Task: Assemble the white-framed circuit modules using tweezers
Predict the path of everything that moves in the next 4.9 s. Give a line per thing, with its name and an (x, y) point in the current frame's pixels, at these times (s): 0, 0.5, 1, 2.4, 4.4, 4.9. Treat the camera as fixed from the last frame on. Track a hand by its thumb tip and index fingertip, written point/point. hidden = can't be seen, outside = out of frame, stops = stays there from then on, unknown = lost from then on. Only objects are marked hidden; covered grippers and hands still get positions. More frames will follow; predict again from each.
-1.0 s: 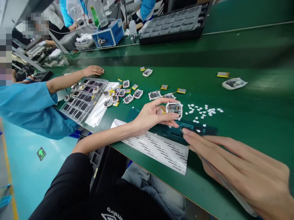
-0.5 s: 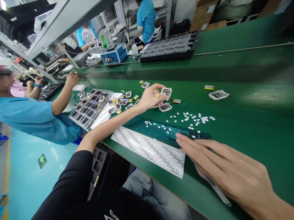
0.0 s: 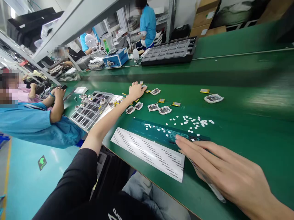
white-framed circuit module with battery: (146, 87) (147, 86) (176, 132) (172, 137) (173, 144) (174, 148)
metal tweezers: (208, 181) (208, 173) (220, 145) (195, 147) hidden (187, 141)
left hand: (146, 88)/(143, 89) (147, 83)/(147, 81) (182, 136)/(185, 130) (176, 137)/(186, 137) (178, 149)/(174, 142) (177, 150)/(171, 145)
right hand: (192, 153)/(176, 143) (190, 148)/(175, 139) (200, 137)/(191, 133) (184, 143)/(182, 142) unknown

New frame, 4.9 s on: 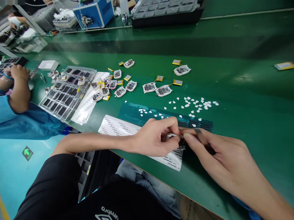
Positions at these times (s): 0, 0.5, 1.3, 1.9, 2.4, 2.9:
white-framed circuit module with battery: (178, 141) (183, 145) (181, 137) (180, 133) (181, 138) (182, 140)
metal tweezers: (195, 131) (216, 122) (207, 130) (202, 135) (222, 126) (226, 124)
small white sticker: hidden hidden hidden hidden (192, 149) (185, 139)
left hand: (180, 141)/(173, 137) (191, 146)/(178, 137) (190, 138)/(179, 130) (185, 134)/(180, 127) (183, 139)/(183, 134) (180, 145)/(191, 139)
right hand: (187, 135)/(186, 143) (202, 129)/(200, 144) unknown

